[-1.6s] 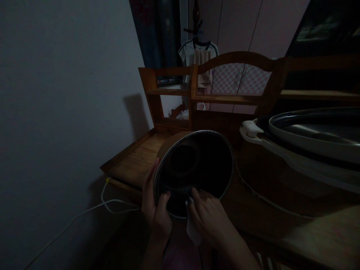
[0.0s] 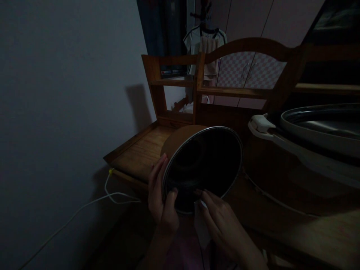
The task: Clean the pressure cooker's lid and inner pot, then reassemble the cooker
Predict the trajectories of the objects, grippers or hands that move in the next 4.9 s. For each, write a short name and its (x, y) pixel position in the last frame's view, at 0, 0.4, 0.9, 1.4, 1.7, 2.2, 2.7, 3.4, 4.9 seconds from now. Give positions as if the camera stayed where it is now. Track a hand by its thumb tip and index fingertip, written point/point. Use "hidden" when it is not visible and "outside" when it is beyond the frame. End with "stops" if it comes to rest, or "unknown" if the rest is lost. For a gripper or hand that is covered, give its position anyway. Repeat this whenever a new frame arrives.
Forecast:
white cleaning wipe: (201, 224) (197, 225) (198, 223) (196, 226) (195, 224) (192, 227) (194, 224) (214, 214) (233, 206)
left hand: (173, 185)/(166, 162) (173, 186)/(167, 161) (172, 185)/(166, 161) (173, 186)/(167, 162) (172, 186)/(166, 163) (172, 186)/(166, 163) (173, 186)/(166, 163) (173, 186)/(167, 162) (166, 176)/(158, 157)
right hand: (201, 205)/(193, 194) (196, 202)/(188, 190) (201, 203)/(193, 203) (195, 201)/(188, 192) (195, 200)/(185, 191) (192, 199)/(181, 189) (196, 198)/(185, 196) (216, 194)/(206, 183) (227, 179)/(219, 183)

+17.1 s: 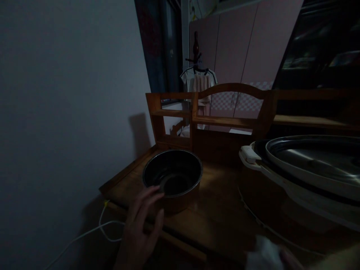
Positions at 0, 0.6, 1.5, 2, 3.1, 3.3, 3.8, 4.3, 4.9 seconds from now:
gold inner pot with black lining: (173, 180) (173, 181) (171, 194) (166, 199) (154, 202) (152, 204) (164, 202) (166, 202) (170, 203)
white cleaning wipe: hidden (220, 200) (179, 190) (187, 167) (165, 187) (168, 183) (194, 175) (170, 184) (194, 169)
left hand: (161, 214)/(163, 199) (178, 184)/(175, 189) (150, 204)/(145, 204) (147, 214)/(142, 218) (125, 223)/(122, 222) (120, 225)/(116, 223) (129, 219)/(124, 217) unknown

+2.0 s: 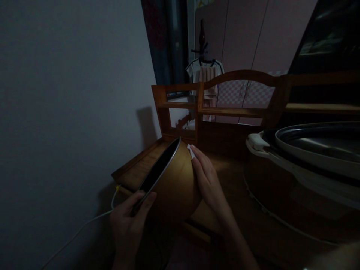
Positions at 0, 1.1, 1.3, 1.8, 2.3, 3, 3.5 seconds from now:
gold inner pot with black lining: (172, 182) (160, 186) (159, 188) (169, 186) (171, 185) (175, 184) (186, 194)
white cleaning wipe: (191, 152) (170, 169) (173, 164) (198, 161) (175, 166) (199, 154) hidden
left hand: (154, 194)/(150, 198) (135, 202)/(132, 202) (130, 203)/(127, 202) (137, 198)/(134, 198) unknown
right hand: (195, 160)/(189, 147) (172, 191)/(162, 168) (177, 172)/(170, 151) (200, 156)/(191, 148) (176, 188)/(170, 163) (203, 161)/(197, 148) (228, 176)/(218, 170)

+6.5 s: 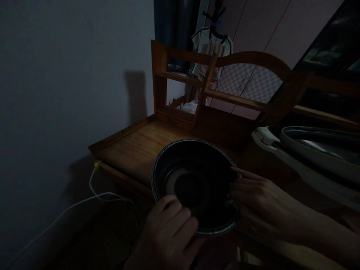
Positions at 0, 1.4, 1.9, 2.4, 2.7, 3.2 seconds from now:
gold inner pot with black lining: (195, 187) (193, 213) (200, 194) (205, 184) (205, 173) (206, 172)
white cleaning wipe: hidden hidden (232, 241) (253, 194) (261, 186) (262, 188)
left hand: (201, 225)/(199, 227) (164, 264)/(168, 258) (186, 229)/(177, 236) (217, 223)/(204, 226) (222, 209)/(211, 208) (220, 204)/(214, 203)

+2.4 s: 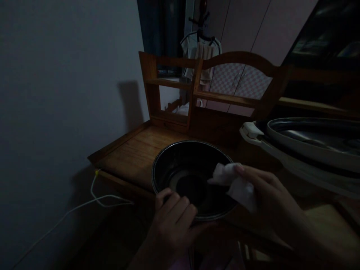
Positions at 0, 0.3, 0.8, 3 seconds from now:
gold inner pot with black lining: (194, 181) (195, 171) (196, 169) (200, 169)
white cleaning wipe: (235, 184) (245, 178) (241, 179) (192, 202)
left hand: (205, 215)/(193, 219) (211, 202)/(201, 203) (210, 198)/(205, 198) (187, 194)/(191, 187)
right hand: (233, 168)/(222, 172) (244, 158)/(232, 157) (248, 157)/(232, 167) (269, 216)/(250, 201)

